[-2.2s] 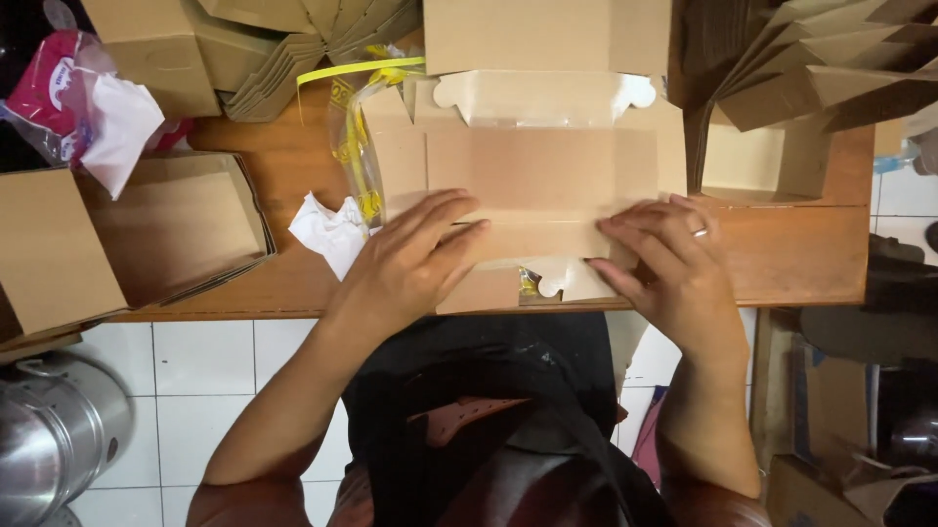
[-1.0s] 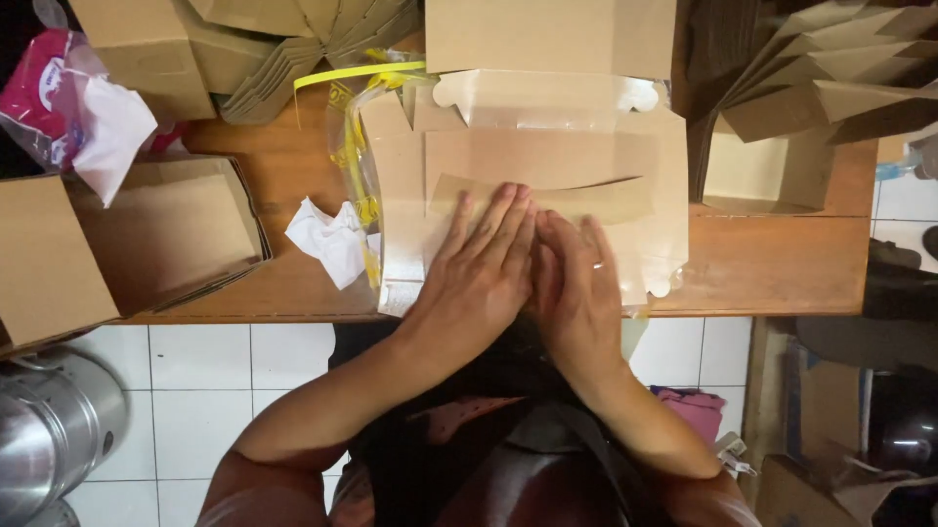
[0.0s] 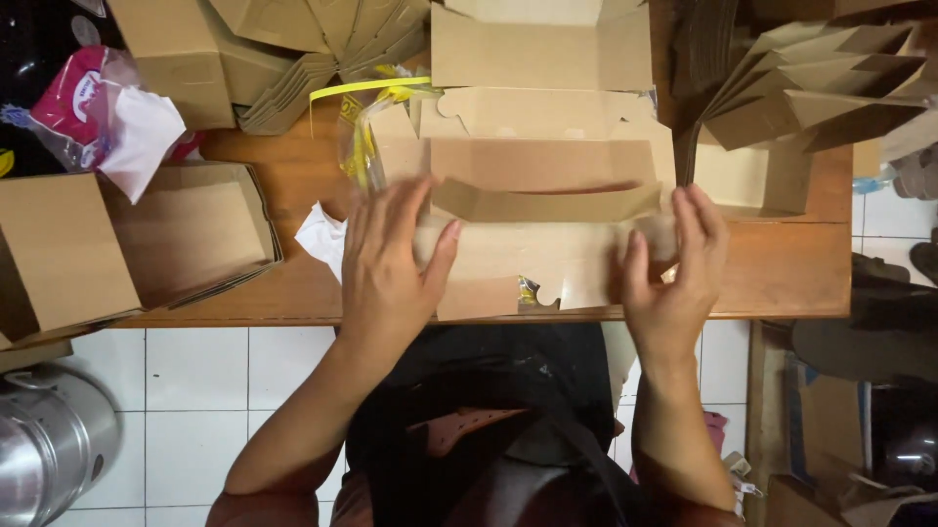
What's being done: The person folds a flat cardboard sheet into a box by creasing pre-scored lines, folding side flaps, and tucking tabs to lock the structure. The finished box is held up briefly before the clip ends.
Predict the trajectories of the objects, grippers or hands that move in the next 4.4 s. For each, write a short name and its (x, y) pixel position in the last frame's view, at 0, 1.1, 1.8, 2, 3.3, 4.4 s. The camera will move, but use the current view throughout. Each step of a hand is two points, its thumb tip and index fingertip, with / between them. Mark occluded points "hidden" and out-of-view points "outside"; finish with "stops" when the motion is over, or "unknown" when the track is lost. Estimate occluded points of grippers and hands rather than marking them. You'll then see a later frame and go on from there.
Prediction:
brown cardboard box blank: (542, 132) (543, 138) (553, 165) (577, 164) (604, 206) (577, 126)
left hand: (459, 227)/(429, 176) (459, 241)/(434, 187) (420, 240)/(398, 183) (441, 253)/(438, 187) (648, 176)/(633, 139) (592, 190)/(573, 204)
right hand: (641, 230)/(677, 192) (610, 251)/(615, 238) (633, 249)/(612, 221) (635, 265)/(643, 228) (654, 243)/(646, 221) (624, 186)/(638, 172)

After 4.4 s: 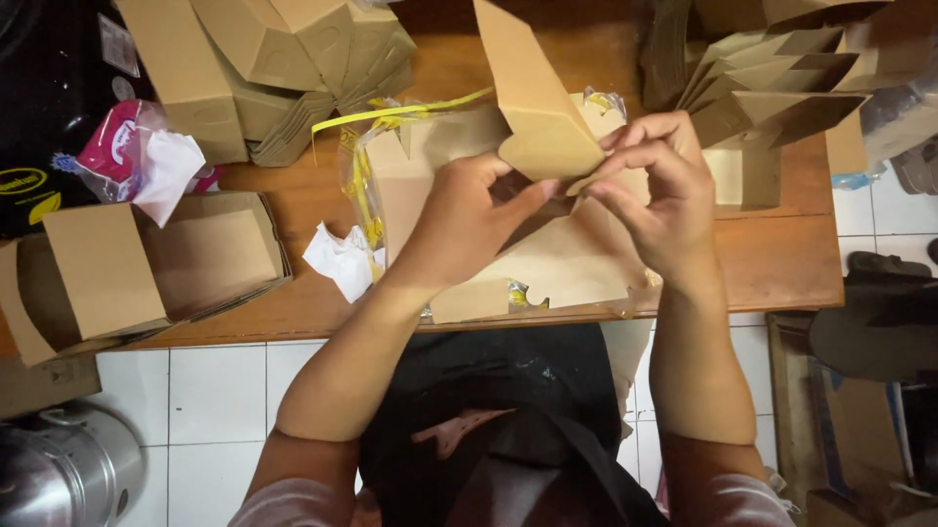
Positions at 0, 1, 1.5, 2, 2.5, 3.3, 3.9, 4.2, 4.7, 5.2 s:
brown cardboard box blank: (539, 132) (518, 130) (518, 136) (512, 132) (503, 139) (507, 151) (505, 152) (499, 150) (495, 150) (511, 147)
left hand: (555, 185)/(542, 201) (542, 194)/(537, 196) (545, 195)/(548, 194) (545, 202)/(557, 186) (555, 202)/(551, 203) (544, 213)/(538, 212) (542, 219)/(542, 210) (547, 224)/(547, 212) (541, 223)/(543, 213) (541, 204)/(555, 185)
right hand: (587, 182)/(599, 169) (564, 174)/(594, 178) (570, 183)/(587, 176) (580, 181)/(594, 163) (558, 212)/(597, 158) (588, 227)/(598, 181) (570, 204)/(597, 169) (572, 208)/(599, 171) (563, 206)/(590, 172) (578, 207)/(605, 176)

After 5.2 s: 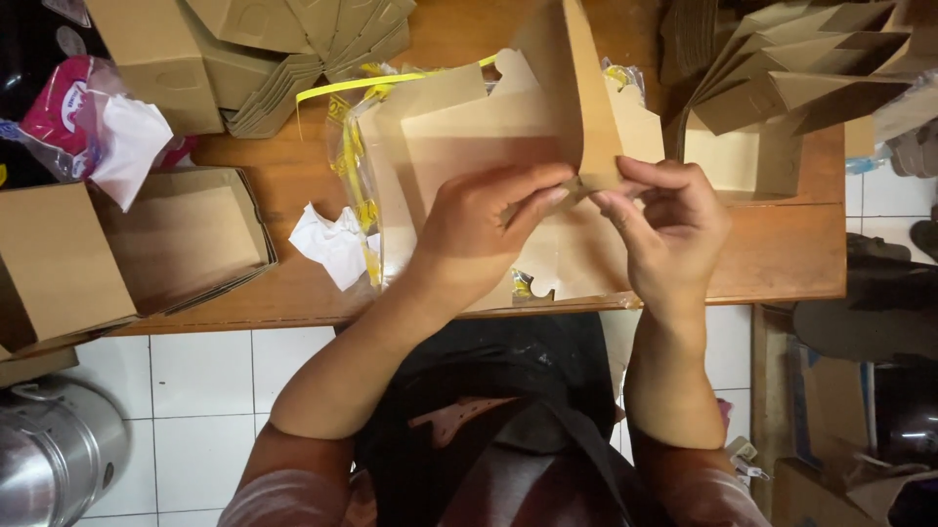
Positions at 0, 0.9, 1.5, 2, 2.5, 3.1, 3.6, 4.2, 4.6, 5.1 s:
brown cardboard box blank: (528, 124) (525, 128) (523, 129) (539, 141) (627, 124) (531, 114) (513, 100) (514, 154) (563, 160) (564, 208)
left hand: (560, 191)/(578, 171) (543, 182)/(571, 164) (543, 181)/(563, 172) (565, 240)/(594, 235) (588, 214)/(603, 189) (567, 98)/(568, 43) (560, 144)/(567, 123) (423, 164)/(397, 116) (469, 189)/(447, 129) (439, 191)/(507, 185)
right hand: (597, 193)/(628, 161) (581, 206)/(606, 187) (582, 195)/(599, 175) (625, 173)/(635, 163) (703, 157)/(730, 116) (620, 185)/(650, 193) (570, 211)/(580, 196) (673, 196)/(630, 196) (609, 215)/(687, 120) (640, 192)/(678, 188)

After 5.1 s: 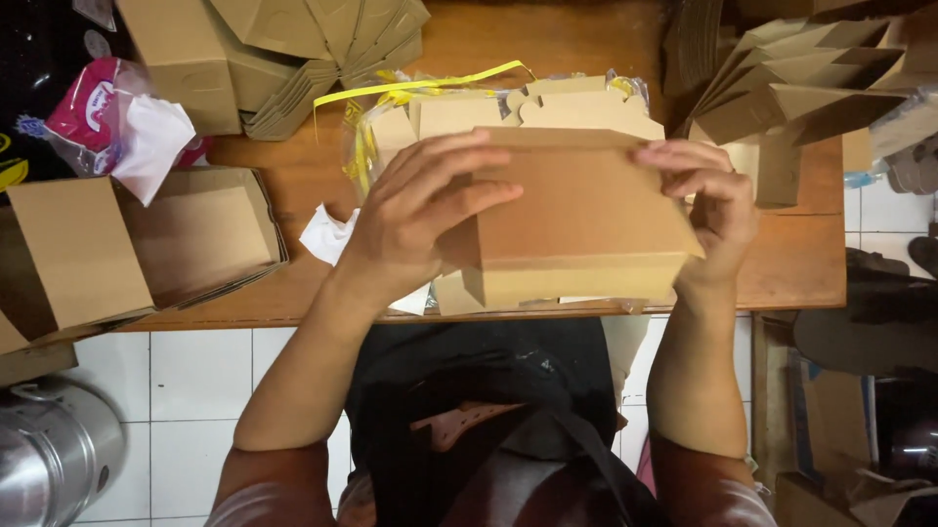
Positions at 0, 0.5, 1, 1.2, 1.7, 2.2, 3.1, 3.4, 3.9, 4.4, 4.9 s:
brown cardboard box blank: (569, 212) (579, 186) (598, 133) (587, 114) (570, 111) (570, 114) (565, 132) (579, 130) (538, 105) (547, 121) (549, 114)
left hand: (448, 194)/(515, 189) (493, 183)/(460, 167) (536, 210)/(538, 147) (518, 160)/(526, 131) (517, 149)/(515, 147) (510, 148)/(516, 150) (502, 144)/(508, 135) (502, 137)/(508, 125) (624, 221)/(584, 147) (566, 176)/(563, 185) (577, 191)/(571, 208)
right hand: (642, 198)/(678, 195) (615, 209)/(664, 167) (623, 163)/(692, 120) (618, 155)/(701, 97) (587, 155)/(595, 153) (588, 186)/(603, 136) (654, 197)/(739, 97) (672, 165)/(660, 190) (588, 206)/(602, 146) (589, 221)/(599, 209) (589, 192)/(613, 199)

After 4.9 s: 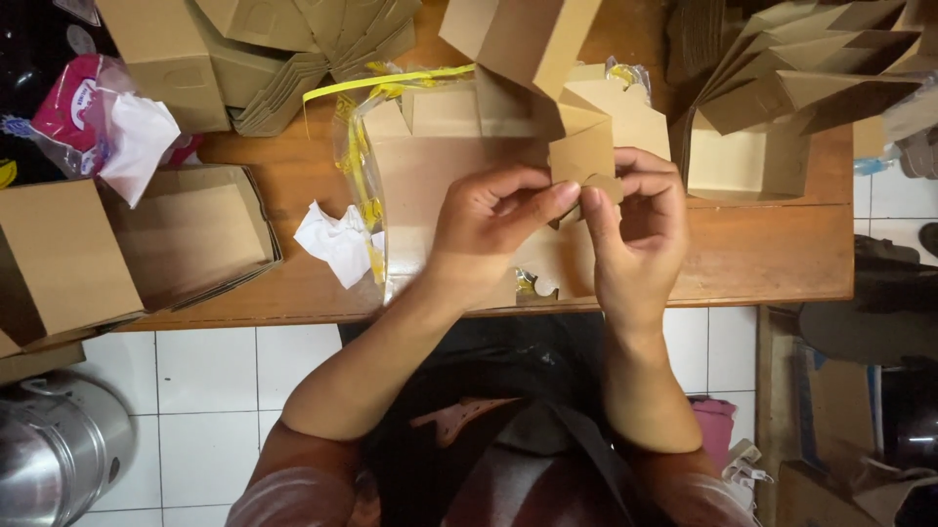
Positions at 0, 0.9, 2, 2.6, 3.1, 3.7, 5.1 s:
brown cardboard box blank: (545, 105) (539, 113) (614, 133) (581, 120) (576, 119) (597, 127) (566, 164)
left hand: (575, 186)/(569, 204) (560, 194)/(559, 197) (587, 220)/(582, 224) (583, 221)/(572, 208) (577, 216)/(567, 207) (566, 206)/(572, 186) (621, 273)/(625, 219)
right hand: (588, 187)/(614, 194) (590, 197)/(615, 187) (668, 178)/(662, 190) (630, 202)/(616, 189) (588, 200)/(621, 171) (594, 213)/(613, 200) (607, 232)/(697, 189)

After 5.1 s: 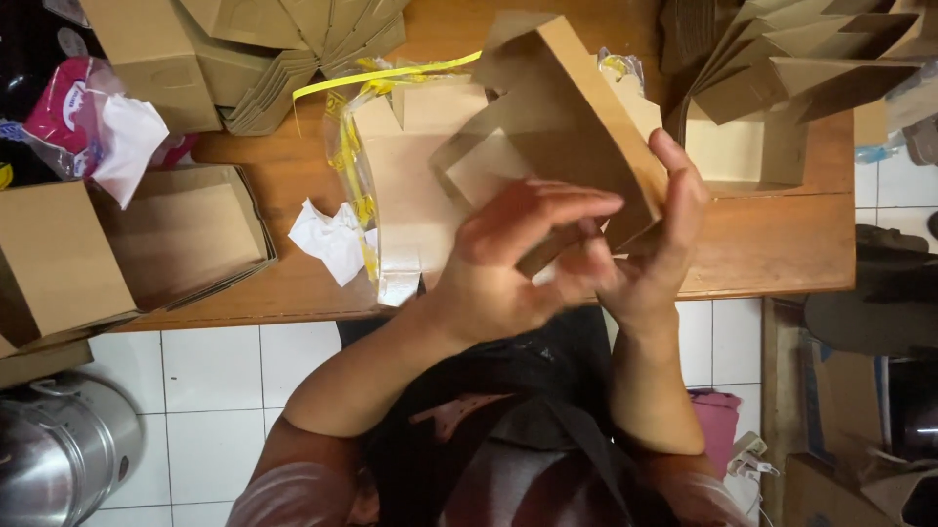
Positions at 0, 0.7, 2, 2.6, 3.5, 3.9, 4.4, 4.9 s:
brown cardboard box blank: (554, 154) (548, 167) (529, 159) (519, 170) (500, 219) (531, 146) (608, 160) (598, 216)
left hand: (609, 262)/(613, 208) (605, 247)/(605, 224) (578, 225)/(594, 220) (599, 232)/(594, 229) (569, 247)/(569, 210) (585, 245)/(588, 197) (585, 263)/(612, 214) (501, 212)/(476, 173)
right hand: (599, 223)/(686, 176) (661, 237)/(688, 243) (599, 225)/(613, 216) (618, 237)/(631, 220) (616, 249)/(629, 243) (577, 244)/(594, 225) (705, 203)/(752, 183) (710, 158)/(705, 153)

